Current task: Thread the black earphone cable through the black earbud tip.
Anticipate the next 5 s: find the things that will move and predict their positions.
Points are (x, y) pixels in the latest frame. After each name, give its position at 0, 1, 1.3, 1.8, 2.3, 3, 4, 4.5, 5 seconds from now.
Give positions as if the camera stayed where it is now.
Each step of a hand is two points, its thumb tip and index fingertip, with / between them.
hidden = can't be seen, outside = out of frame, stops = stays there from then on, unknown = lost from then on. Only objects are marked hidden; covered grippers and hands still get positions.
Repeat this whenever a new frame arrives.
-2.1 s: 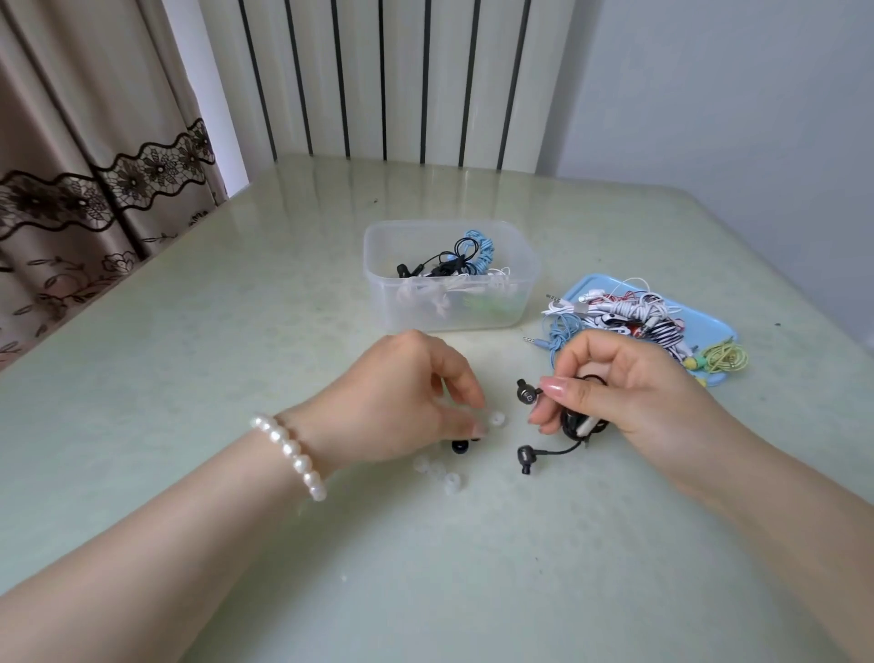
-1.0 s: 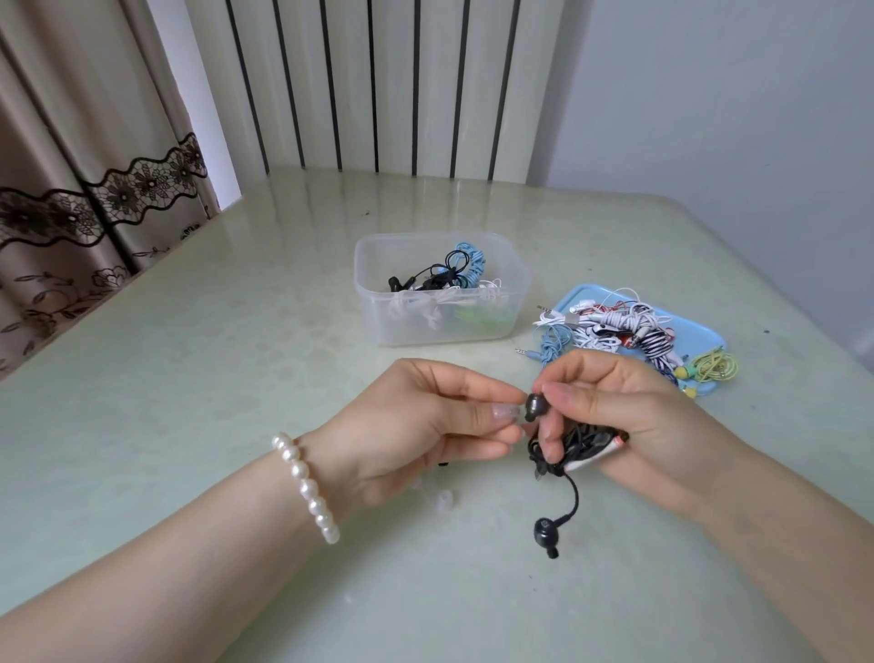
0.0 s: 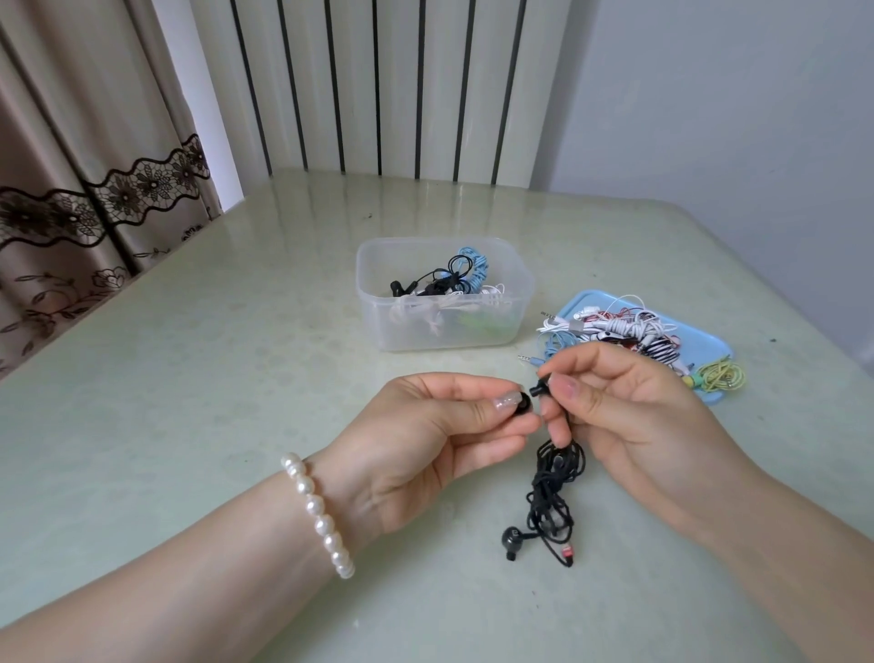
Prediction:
black wired earphones: (552, 478) (552, 481) (552, 480) (551, 481) (548, 480) (547, 479) (543, 478) (545, 484) (546, 515)
black earbud tip: (523, 403) (519, 405) (517, 402) (511, 400) (518, 396) (516, 397) (516, 395) (536, 381) (540, 376)
left hand: (514, 418)/(526, 407) (509, 413)/(521, 405) (508, 417)/(519, 405) (505, 414)/(512, 399) (515, 411)/(516, 399) (518, 401)/(515, 395) (513, 394)/(523, 387) (523, 397)/(537, 381) (539, 387)/(533, 373)
right hand: (577, 395)/(542, 377) (556, 401)/(522, 392) (534, 398)/(523, 394) (525, 397)/(518, 394) (523, 387)/(522, 389) (518, 386)/(519, 388) (517, 382)/(524, 384) (551, 379)/(525, 378) (542, 371)/(514, 374)

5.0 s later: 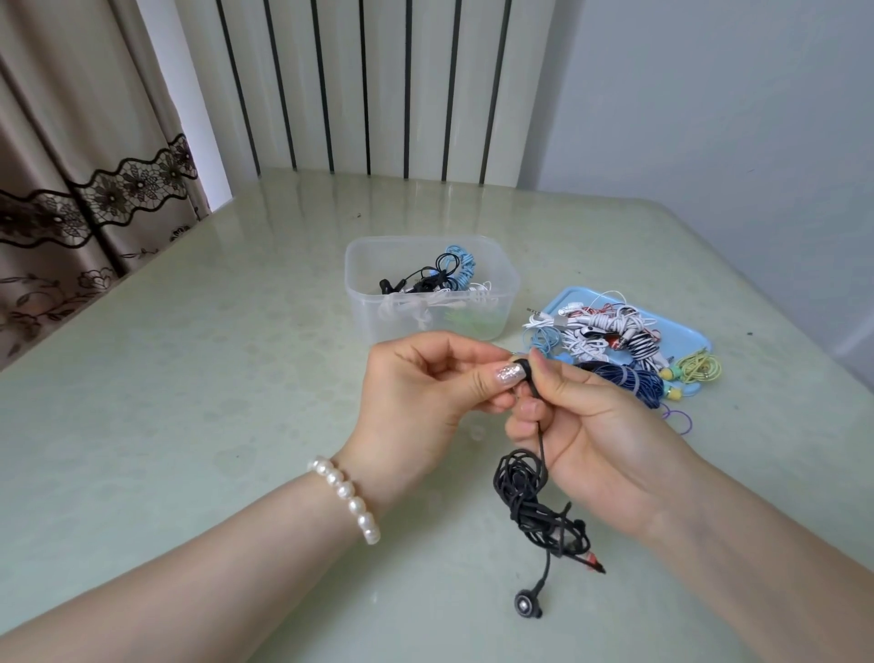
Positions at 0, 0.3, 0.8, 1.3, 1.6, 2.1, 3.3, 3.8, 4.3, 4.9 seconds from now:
black wired earphones: (529, 500) (546, 442) (596, 407) (589, 411) (595, 395) (537, 411) (535, 437) (551, 439) (556, 442) (546, 442)
black earbud tip: (522, 368) (564, 316) (616, 308) (625, 293) (643, 279) (570, 352) hidden hidden hidden (596, 452)
black earbud tip: hidden hidden hidden hidden hidden (433, 458) (433, 458) (434, 451) (468, 406) (500, 386)
left hand: (521, 378)/(515, 365) (520, 347)/(523, 371) (511, 418)/(514, 410) (551, 449)/(553, 391) (599, 490)/(591, 435) (516, 384)/(501, 392) (490, 380)/(477, 385) (448, 459)/(464, 443) (471, 414)/(472, 411) (499, 394)/(504, 383)
right hand: (523, 363)/(497, 367) (578, 308)/(565, 316) (628, 300)/(626, 302) (639, 290)/(639, 293) (656, 277)/(653, 280) (577, 344)/(567, 346) (497, 390)/(509, 378) (514, 386)/(517, 376) (522, 387)/(519, 375) (521, 398)/(523, 372)

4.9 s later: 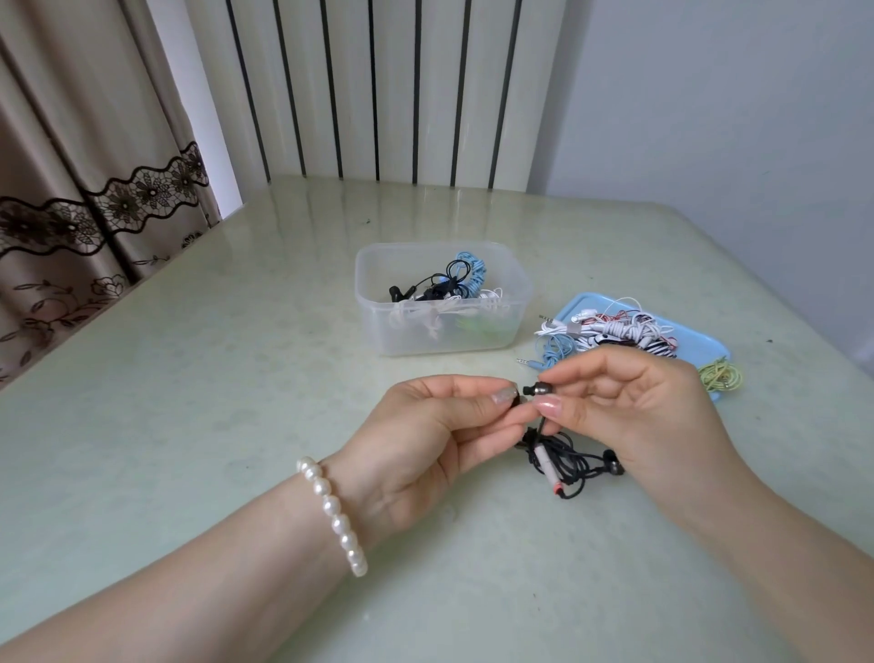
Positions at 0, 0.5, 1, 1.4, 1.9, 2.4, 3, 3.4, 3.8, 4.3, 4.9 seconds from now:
black wired earphones: (563, 457) (564, 447) (562, 438) (561, 436) (550, 441) (552, 440) (556, 441) (560, 448) (559, 446) (566, 453) (567, 449)
black earbud tip: (515, 398) (522, 392) (528, 399) (531, 400) (528, 392) (531, 391) (532, 389) (540, 390) (541, 389) (546, 392) (533, 385)
left hand: (513, 406)/(518, 395) (515, 405)/(528, 391) (521, 415)/(532, 401) (522, 417)/(530, 399) (533, 413)/(530, 394) (527, 412)/(529, 391) (524, 407)/(532, 389) (531, 411)/(538, 394) (533, 409)/(544, 389) (537, 414)/(552, 393) (524, 406)/(534, 390)
right hand: (537, 411)/(539, 383) (555, 395)/(535, 367) (546, 397)/(528, 384) (546, 393)/(526, 372) (543, 388)/(521, 370) (534, 389)/(534, 382) (538, 393)/(534, 377) (527, 404)/(544, 387) (540, 401)/(540, 401) (537, 405)/(544, 400) (558, 401)/(552, 383)

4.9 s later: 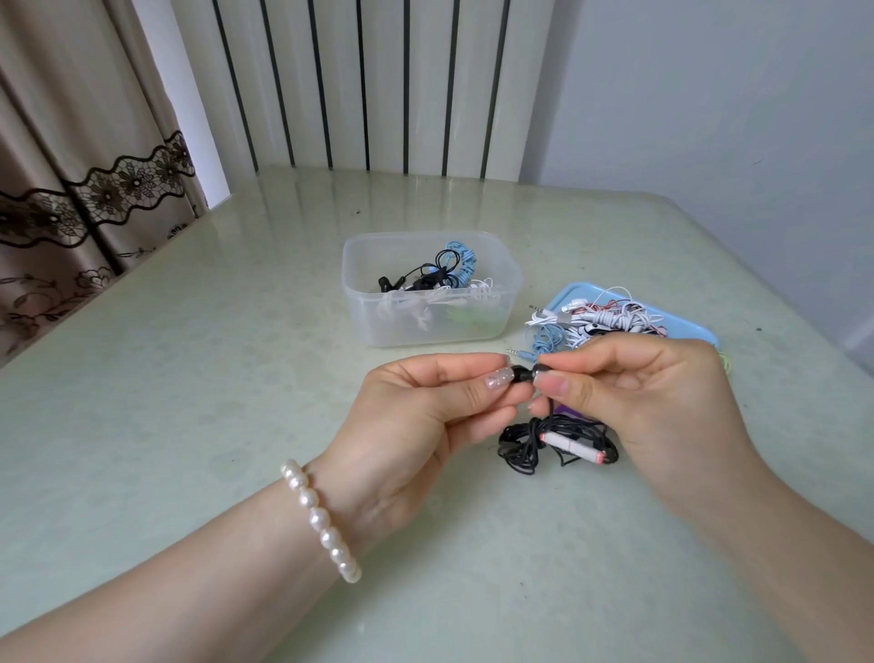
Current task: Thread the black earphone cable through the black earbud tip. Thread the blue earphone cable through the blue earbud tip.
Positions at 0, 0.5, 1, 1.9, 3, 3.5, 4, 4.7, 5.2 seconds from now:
black wired earphones: (553, 437) (553, 440) (539, 430) (557, 439) (544, 453) (507, 412) (475, 269) (380, 261) (359, 264)
black earbud tip: (519, 373) (523, 374) (522, 370) (537, 368) (525, 372) (491, 346) (528, 377) hidden hidden
left hand: (510, 395)/(520, 379) (516, 397)/(529, 386) (522, 398)/(531, 383) (521, 385)/(547, 362) (534, 391)/(539, 367) (496, 354)/(497, 349) (422, 306)/(422, 284) (402, 344)/(408, 343) (424, 360)/(429, 358)
right hand: (544, 389)/(538, 371) (532, 384)/(541, 373) (527, 373)/(530, 371) (538, 379)/(551, 377) (539, 381)/(525, 380) (495, 462)/(491, 416) (512, 247)/(502, 239) (374, 256)/(401, 245) (485, 207)/(483, 196)

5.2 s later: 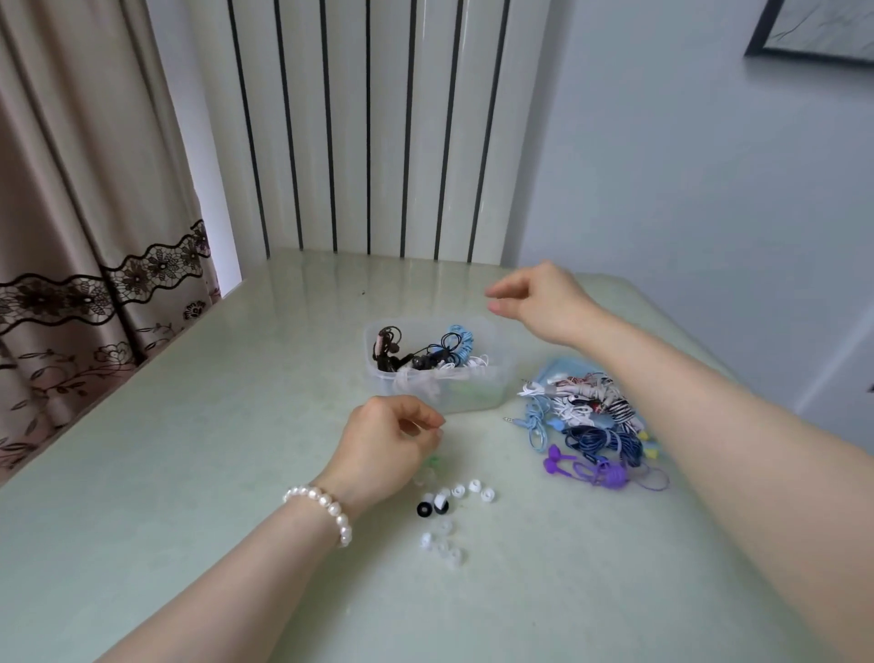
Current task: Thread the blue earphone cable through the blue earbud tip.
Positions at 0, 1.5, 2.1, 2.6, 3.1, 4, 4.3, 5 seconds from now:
light blue wired earphones: (537, 421) (520, 399) (520, 419) (511, 423) (537, 405) (527, 457) stops
left hand: (439, 429)/(444, 427) (480, 433)/(516, 408) (491, 447)/(508, 432) (487, 434)/(498, 441) (453, 407)/(472, 410) (433, 466)/(447, 453) (437, 484)/(452, 467) (443, 487)/(473, 468)
right hand: (485, 303)/(482, 293) (554, 411)/(518, 409) (521, 465)/(494, 425) (484, 446)/(478, 410) (539, 380)/(541, 382) (505, 429)/(507, 431) stops

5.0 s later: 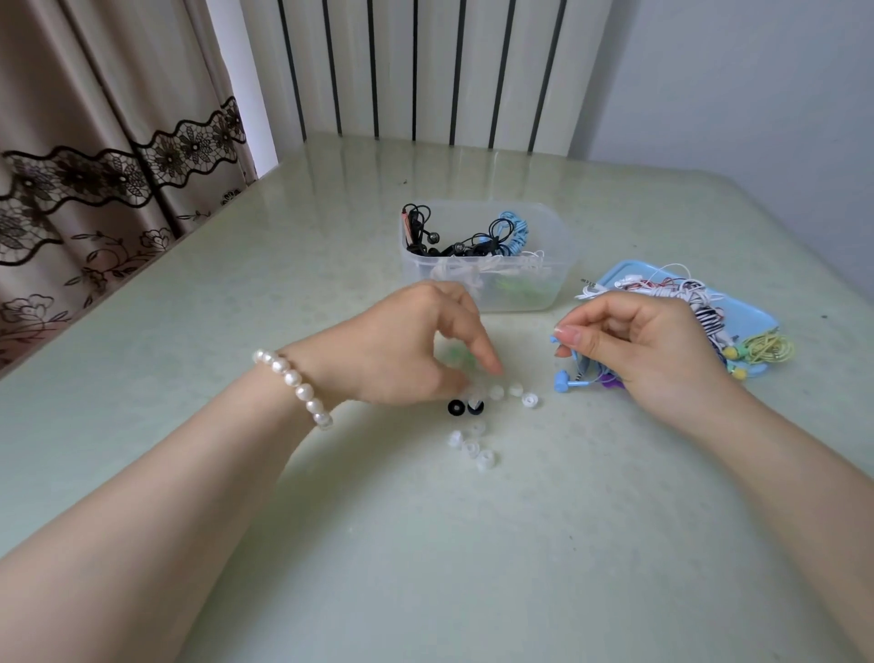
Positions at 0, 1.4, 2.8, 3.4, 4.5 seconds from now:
light blue wired earphones: (579, 365) (578, 368) (572, 371) (573, 369) (559, 381)
translucent earbud tip: (497, 392) (534, 328) (539, 332) (536, 316) (563, 288)
left hand: (478, 384)/(514, 367) (526, 334)/(544, 329) (531, 343)/(555, 337) (529, 324)/(553, 320) (548, 309)/(550, 331)
right hand: (552, 332)/(556, 334) (562, 320)/(548, 317) (540, 315)/(549, 321) (543, 318)/(551, 303) (573, 283)/(570, 288)

